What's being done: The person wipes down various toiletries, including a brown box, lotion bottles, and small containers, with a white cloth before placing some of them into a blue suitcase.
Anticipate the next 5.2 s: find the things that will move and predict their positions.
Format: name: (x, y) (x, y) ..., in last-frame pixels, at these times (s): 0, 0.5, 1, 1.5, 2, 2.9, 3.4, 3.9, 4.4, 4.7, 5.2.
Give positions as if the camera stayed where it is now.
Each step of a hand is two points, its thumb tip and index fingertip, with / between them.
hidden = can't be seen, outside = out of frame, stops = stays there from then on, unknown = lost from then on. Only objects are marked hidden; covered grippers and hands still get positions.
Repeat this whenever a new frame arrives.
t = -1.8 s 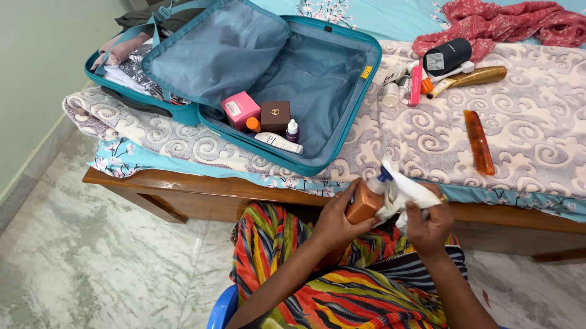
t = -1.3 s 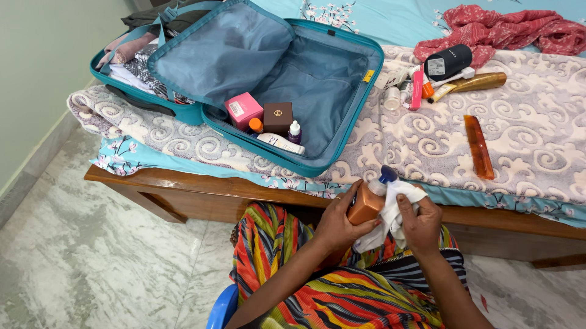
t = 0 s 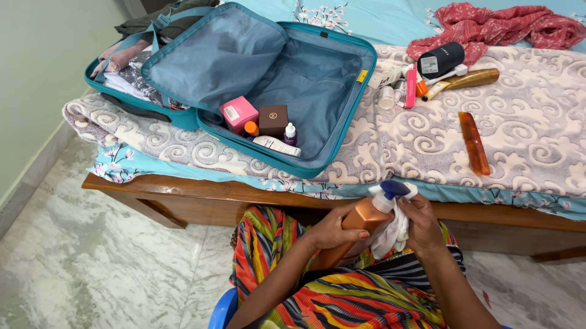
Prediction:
brown Vaseline lotion pump bottle: (353, 227) (354, 230) (348, 217) (356, 210) (350, 213) (354, 225) (357, 232) (346, 213) (351, 216) (350, 215) (344, 218)
white cloth: (394, 228) (392, 229) (389, 200) (386, 191) (379, 196) (393, 221) (390, 232) (383, 203) (358, 202) (362, 200) (369, 201)
left hand: (367, 237)/(373, 201) (364, 242)/(374, 213) (367, 219)/(357, 183) (371, 224)/(350, 178) (371, 221)/(352, 178) (370, 231)/(372, 195) (367, 243)/(377, 214) (365, 213)/(354, 180) (367, 217)/(353, 178) (366, 222)/(353, 182) (358, 206)/(353, 182)
right hand: (401, 200)/(392, 192) (401, 207)/(389, 189) (385, 201)/(385, 191) (381, 203)/(382, 193) (377, 208)/(373, 195) (410, 197)/(388, 198) (402, 204)/(384, 196) (384, 206)/(379, 197) (359, 223)/(359, 220) (363, 214)/(361, 207) (367, 209)/(366, 194)

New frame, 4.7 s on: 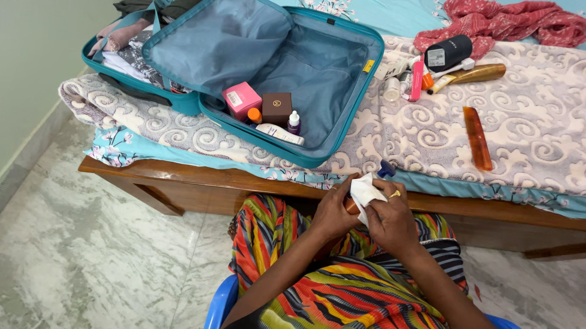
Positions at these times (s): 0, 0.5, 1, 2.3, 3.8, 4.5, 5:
brown Vaseline lotion pump bottle: (352, 207) (346, 210) (322, 180) (304, 184) (308, 177) (323, 192) (325, 181)
white cloth: (365, 193) (372, 194) (331, 218) (337, 247) (342, 203) (340, 205) (348, 200)
left hand: (367, 215)/(356, 174) (360, 199)/(355, 175) (307, 170)/(322, 159) (266, 178)/(280, 158) (285, 172)/(292, 154) (286, 175)/(311, 147) (311, 183)/(313, 148)
right hand: (365, 207)/(364, 200) (369, 202)/(369, 187) (330, 243)/(326, 218) (341, 209)/(322, 195) (336, 223)/(335, 191) (329, 245)/(330, 198) (322, 232)/(345, 185)

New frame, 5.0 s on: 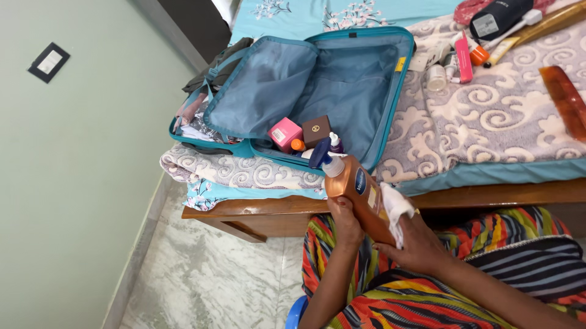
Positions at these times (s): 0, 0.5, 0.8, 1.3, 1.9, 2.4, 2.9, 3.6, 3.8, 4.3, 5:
brown Vaseline lotion pump bottle: (360, 196) (358, 194) (374, 216) (378, 225) (381, 229) (342, 201) (349, 204) (354, 200) (351, 200) (364, 204) (348, 200)
white cloth: (396, 208) (382, 210) (390, 181) (377, 186) (385, 186) (372, 221) (398, 249) (387, 200) (383, 199) (387, 190) (405, 225)
left hand: (340, 203)/(346, 166) (332, 197)/(346, 165) (354, 207)/(365, 170) (359, 211)/(369, 174) (366, 212)/(375, 175) (308, 205)/(322, 170) (310, 218)/(336, 175) (345, 192)/(343, 174) (339, 192)/(333, 175) (359, 193)/(356, 182) (322, 195)/(312, 178)
right hand: (375, 245)/(388, 194) (373, 239)/(374, 198) (390, 192)/(384, 171) (388, 196)/(388, 195) (386, 189)/(377, 178) (377, 240)/(365, 220) (396, 208)/(381, 202) (373, 216)/(388, 205) (373, 217)/(381, 196) (376, 205)/(383, 178) (403, 207)/(395, 196)

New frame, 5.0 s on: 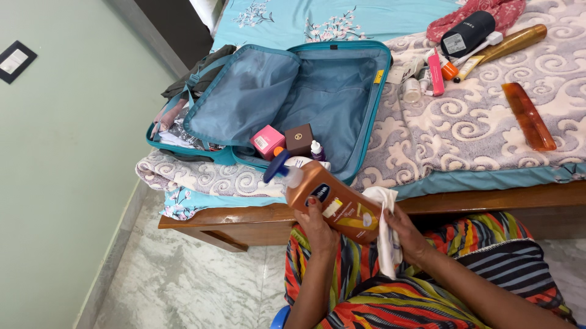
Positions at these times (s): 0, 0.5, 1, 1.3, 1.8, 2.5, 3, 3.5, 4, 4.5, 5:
brown Vaseline lotion pump bottle: (334, 204) (353, 200) (359, 199) (370, 202) (391, 209) (404, 216) (357, 207) (315, 184) (333, 174) (345, 160) (347, 166)
white cloth: (387, 228) (392, 233) (390, 241) (398, 220) (403, 213) (395, 211) (377, 194) (328, 215) (371, 217) (388, 188) (379, 202)
left hand: (310, 199)/(300, 183) (365, 211)/(341, 179) (386, 218)/(345, 177) (394, 219)/(359, 180) (413, 236)/(388, 189) (413, 238)/(395, 192) (356, 203)/(349, 182) (297, 186)/(312, 176) (283, 174)/(333, 143) (364, 158)/(316, 144) (339, 174)/(338, 158)
right hand: (386, 211)/(378, 201) (398, 207)/(378, 210) (383, 215)/(369, 218) (390, 227)/(386, 202) (400, 203)/(399, 198) (400, 192)/(401, 189) (366, 211)/(369, 193) (331, 230)/(324, 204) (374, 213)/(362, 192) (374, 205)/(381, 187) (387, 199)/(381, 174)

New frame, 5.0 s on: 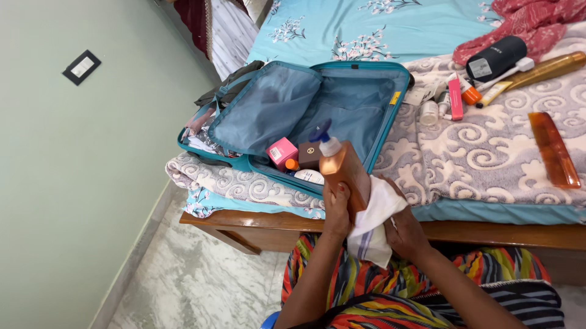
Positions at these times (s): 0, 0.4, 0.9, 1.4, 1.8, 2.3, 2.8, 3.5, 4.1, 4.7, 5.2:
brown Vaseline lotion pump bottle: (350, 179) (355, 184) (351, 185) (360, 193) (357, 197) (355, 190) (350, 187) (349, 182) (353, 198) (364, 202) (351, 200)
white cloth: (376, 217) (372, 216) (373, 221) (417, 223) (371, 190) (375, 217) (360, 219) (391, 227) (401, 219) (386, 185) (392, 217)
left hand: (340, 185)/(343, 170) (353, 191)/(358, 176) (341, 189)/(347, 176) (359, 186)/(343, 173) (360, 198)/(348, 177) (354, 190)/(343, 174) (343, 189)/(341, 176) (359, 186)/(318, 166) (365, 197)/(342, 169) (371, 202)/(353, 171) (339, 194)/(346, 176)
right hand: (384, 214)/(381, 189) (384, 217)/(379, 202) (384, 221)/(378, 206) (401, 208)/(393, 197) (381, 186)/(381, 171) (384, 209)/(382, 199) (362, 223)/(358, 207) (375, 230)/(383, 205) (383, 228)/(383, 206) (377, 211)/(377, 187) (394, 233)/(387, 224)

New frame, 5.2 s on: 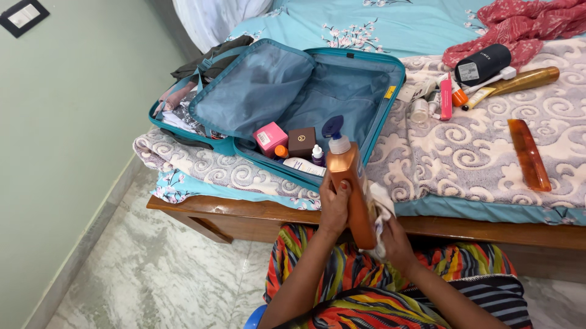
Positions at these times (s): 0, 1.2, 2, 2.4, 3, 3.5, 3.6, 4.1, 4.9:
brown Vaseline lotion pump bottle: (353, 190) (355, 185) (370, 188) (373, 191) (376, 196) (373, 197) (377, 197) (378, 205) (352, 183)
white cloth: (381, 210) (392, 218) (388, 236) (388, 245) (408, 185) (410, 180) (412, 180) (406, 172) (388, 202)
left hand: (344, 183)/(347, 165) (353, 175)/(337, 155) (394, 204)/(345, 158) (392, 204)/(346, 161) (392, 212)/(350, 171) (389, 205)/(353, 170) (392, 211)/(355, 169) (397, 223)/(365, 173) (363, 179)/(323, 153)
right hand: (383, 226)/(375, 217) (386, 214)/(379, 206) (388, 215)/(378, 205) (394, 210)/(373, 213) (397, 196)/(387, 183) (388, 200)/(397, 173) (389, 191)/(393, 167) (396, 179)/(396, 174) (376, 219)/(374, 218)

